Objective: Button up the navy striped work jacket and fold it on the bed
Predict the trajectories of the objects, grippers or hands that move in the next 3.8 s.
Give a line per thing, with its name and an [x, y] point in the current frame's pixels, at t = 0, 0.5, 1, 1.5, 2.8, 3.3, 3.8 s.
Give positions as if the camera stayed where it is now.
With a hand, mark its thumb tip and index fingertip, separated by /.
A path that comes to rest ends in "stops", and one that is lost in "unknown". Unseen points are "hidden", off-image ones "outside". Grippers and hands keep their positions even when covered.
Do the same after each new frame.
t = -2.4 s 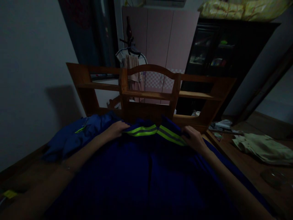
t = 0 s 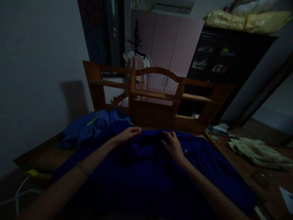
navy work jacket with neon stripes: [152, 170] [152, 170] [152, 171] [153, 172] [154, 150] stops
left hand: [141, 132]/[142, 135] [146, 122]/[145, 127] [143, 119]/[144, 122] [143, 125]/[143, 129] [155, 130]/[158, 122] [153, 122]/[157, 116] [155, 120]/[159, 110]
right hand: [163, 141]/[164, 133] [162, 139]/[164, 139] [170, 132]/[169, 136] [183, 153]/[188, 154] [168, 116]/[165, 108] [162, 135]/[160, 127] [165, 130]/[165, 125]

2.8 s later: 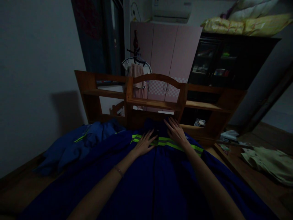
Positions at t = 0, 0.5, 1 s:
left hand: [155, 146]/[158, 136] [153, 135]/[157, 128] [155, 132]/[159, 122]
right hand: [170, 129]/[166, 119] [164, 153]/[160, 143] [167, 146]/[166, 138]

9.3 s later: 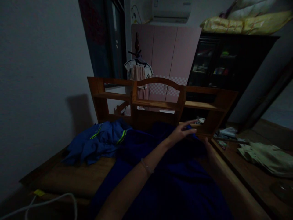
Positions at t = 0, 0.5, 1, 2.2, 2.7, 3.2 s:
left hand: [190, 127]/[189, 117] [152, 138]/[151, 136] [139, 119]/[139, 121] [128, 151]/[131, 146] [121, 153]/[125, 150] [145, 164]/[146, 152]
right hand: [195, 139]/[188, 138] [212, 162]/[210, 156] unknown

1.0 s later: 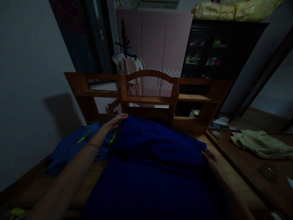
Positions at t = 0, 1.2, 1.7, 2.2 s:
navy work jacket with neon stripes: [155, 170] [159, 172] [157, 175] [157, 177]
left hand: [129, 117]/[130, 119] [119, 153]/[123, 147] [112, 156]/[117, 151] [138, 165]/[139, 152]

